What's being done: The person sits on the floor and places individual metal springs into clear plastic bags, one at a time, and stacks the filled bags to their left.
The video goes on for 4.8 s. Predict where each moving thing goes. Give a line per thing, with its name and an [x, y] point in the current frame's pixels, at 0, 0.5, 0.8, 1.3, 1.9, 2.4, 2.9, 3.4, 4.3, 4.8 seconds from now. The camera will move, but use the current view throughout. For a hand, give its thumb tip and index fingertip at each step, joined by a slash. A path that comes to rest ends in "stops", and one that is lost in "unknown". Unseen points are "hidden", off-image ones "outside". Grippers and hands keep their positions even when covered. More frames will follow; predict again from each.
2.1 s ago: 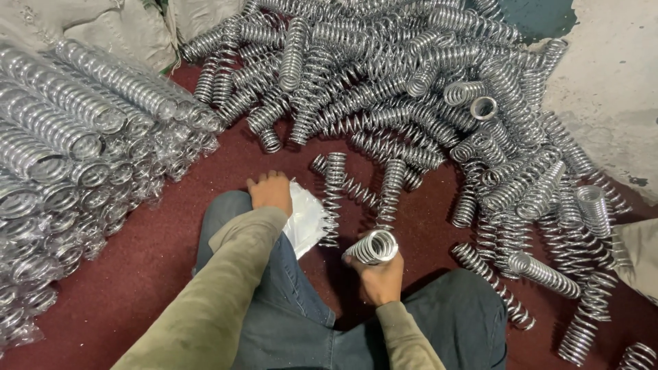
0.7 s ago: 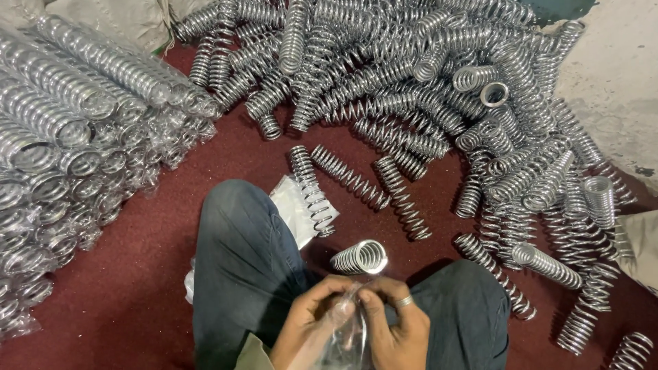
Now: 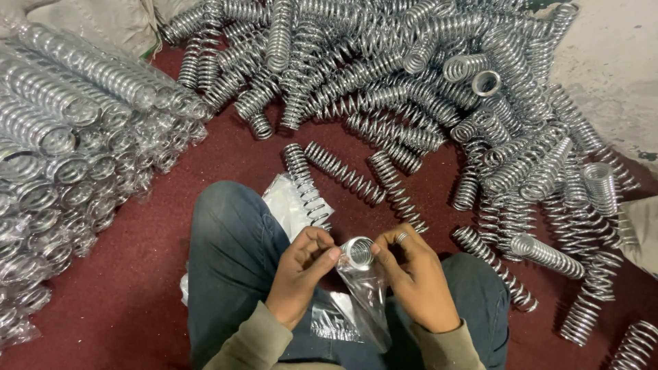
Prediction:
chrome coil spring: [356, 254] [356, 254] [354, 257] [361, 221] [370, 299] [345, 277] outside outside stops
chrome coil spring: [307, 187] [307, 187] [307, 187] [307, 187] [307, 187] [307, 187] [307, 187] [294, 191] [360, 234] [360, 234]
clear plastic bag: [360, 300] [353, 264] [363, 250] [365, 213] [370, 299] [341, 275] outside outside stops
left hand: [337, 251]/[334, 247] [330, 248]/[332, 246] [324, 258]/[329, 250] [354, 271]/[343, 241] [387, 299]/[382, 291] [328, 312]/[309, 279] outside [112, 160]/[96, 138] [282, 200]/[271, 191] [261, 187]/[264, 183]
right hand: [374, 246]/[375, 255] [359, 258]/[356, 251] [354, 256]/[349, 244] [338, 290]/[354, 254] [378, 300]/[388, 295] [378, 302]/[359, 272] [310, 307]/[304, 279] [299, 240]/[298, 216] [350, 201]/[350, 201] [353, 194]/[357, 203]

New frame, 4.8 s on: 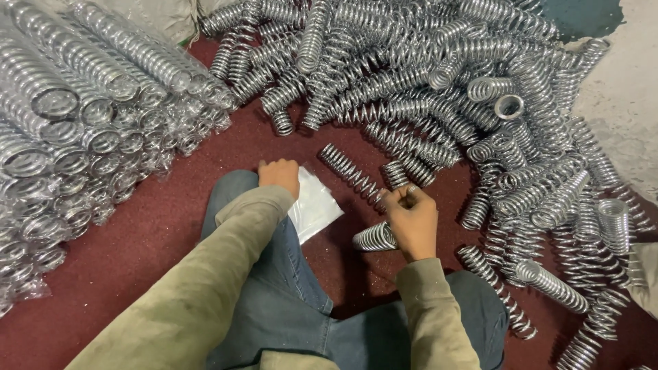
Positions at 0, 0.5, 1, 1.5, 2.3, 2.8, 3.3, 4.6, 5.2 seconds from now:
chrome coil spring: [377, 237] [377, 237] [377, 237] [377, 237] [385, 244] [386, 248] [383, 250] [393, 245] [369, 274]
clear plastic bag: [313, 203] [359, 228] [388, 326] [396, 271] [393, 254] [383, 253] [380, 250] [397, 240] [371, 273]
left hand: [289, 180]/[291, 177] [360, 198]/[364, 193] [389, 282]/[391, 288] [389, 218]/[387, 226] [364, 239]/[365, 245] [357, 243]/[361, 247] [357, 249]/[357, 249] [378, 265]/[372, 233] [370, 289]/[371, 249]
right hand: [383, 197]/[385, 207] [382, 208]/[391, 187] [411, 277]/[416, 286] [415, 220]/[412, 225] [386, 242]/[386, 243] [388, 246]/[389, 245] [383, 257]/[388, 252] [370, 272]/[382, 246] [379, 265]/[372, 255]

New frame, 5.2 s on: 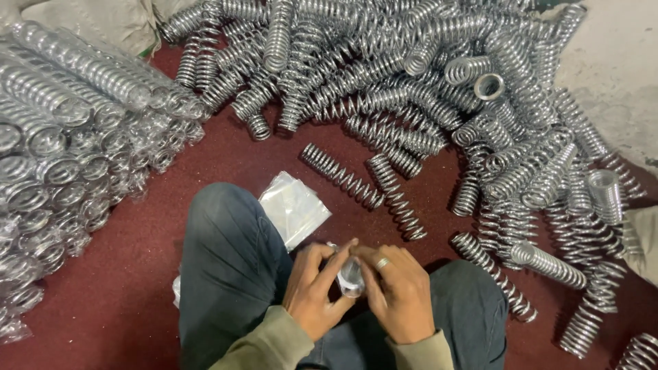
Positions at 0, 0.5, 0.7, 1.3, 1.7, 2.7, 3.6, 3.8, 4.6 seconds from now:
chrome coil spring: [350, 273] [351, 287] [331, 268] [44, 48] [54, 53] stops
chrome coil spring: [397, 196] [397, 196] [397, 196] [397, 196] [389, 189] [344, 247] [348, 256] stops
clear plastic bag: [350, 273] [349, 288] [328, 270] [42, 48] [54, 53] stops
clear plastic bag: hidden hidden hidden hidden hidden [295, 198] [350, 322] [350, 337] [342, 273]
left hand: [359, 284]/[356, 244] [383, 296]/[384, 278] [360, 283]/[353, 256] [156, 105]/[119, 65] [246, 164]/[239, 153] [260, 171]/[267, 173] [345, 293]/[354, 283] [350, 310]/[347, 307] [328, 239]/[331, 252]
right hand: [364, 260]/[357, 251] [376, 282]/[377, 252] [354, 266]/[362, 235] [377, 280]/[380, 264] [388, 229]/[400, 205] [331, 216]/[345, 234] [381, 283]/[378, 284] [363, 307]/[369, 307] [355, 251]/[354, 254]

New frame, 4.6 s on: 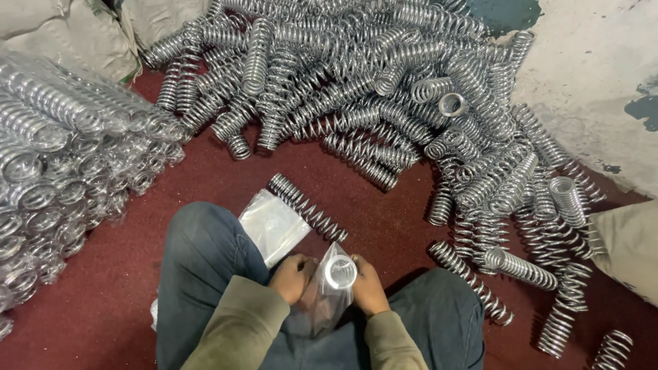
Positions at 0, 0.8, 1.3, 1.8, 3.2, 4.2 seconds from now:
chrome coil spring: [334, 273] [361, 258] [354, 294] [360, 302] hidden hidden
chrome coil spring: [307, 209] [307, 209] [307, 209] [307, 209] [333, 221] [341, 235]
clear plastic bag: [329, 289] [367, 251] [353, 295] [358, 299] hidden hidden
clear plastic bag: hidden hidden hidden hidden [281, 220] [336, 308]
left hand: [314, 255]/[317, 268] [337, 294]/[336, 263] [365, 303]/[374, 273] [377, 320]/[379, 308] [263, 209]/[252, 200] [326, 267]/[338, 264]
right hand: [340, 266]/[339, 269] [330, 303]/[341, 282] [370, 292]/[365, 285] [383, 311]/[370, 278] [326, 216]/[339, 196] [363, 249]/[358, 249]

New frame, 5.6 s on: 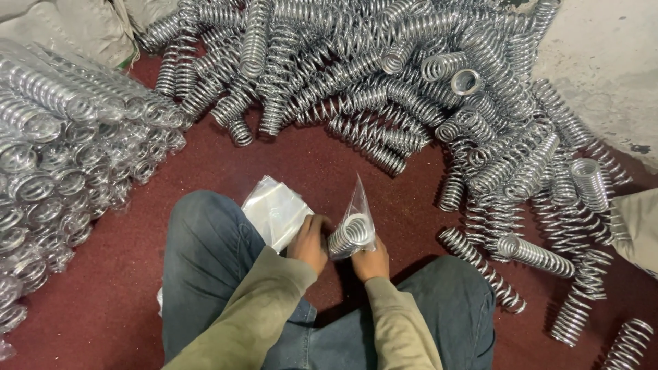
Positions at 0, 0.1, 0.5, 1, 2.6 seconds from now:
chrome coil spring: [351, 235] [351, 234] [344, 222] [348, 285] outside
clear plastic bag: [353, 225] [354, 224] [345, 217] [348, 285] outside
left hand: [324, 245]/[330, 225] [329, 249]/[336, 223] [347, 256]/[331, 235] [365, 281]/[365, 284] [27, 133]/[11, 106]
right hand: [359, 242]/[363, 226] [360, 248]/[364, 230] [331, 284]/[355, 235] [339, 293]/[343, 293] [489, 277]/[495, 253]

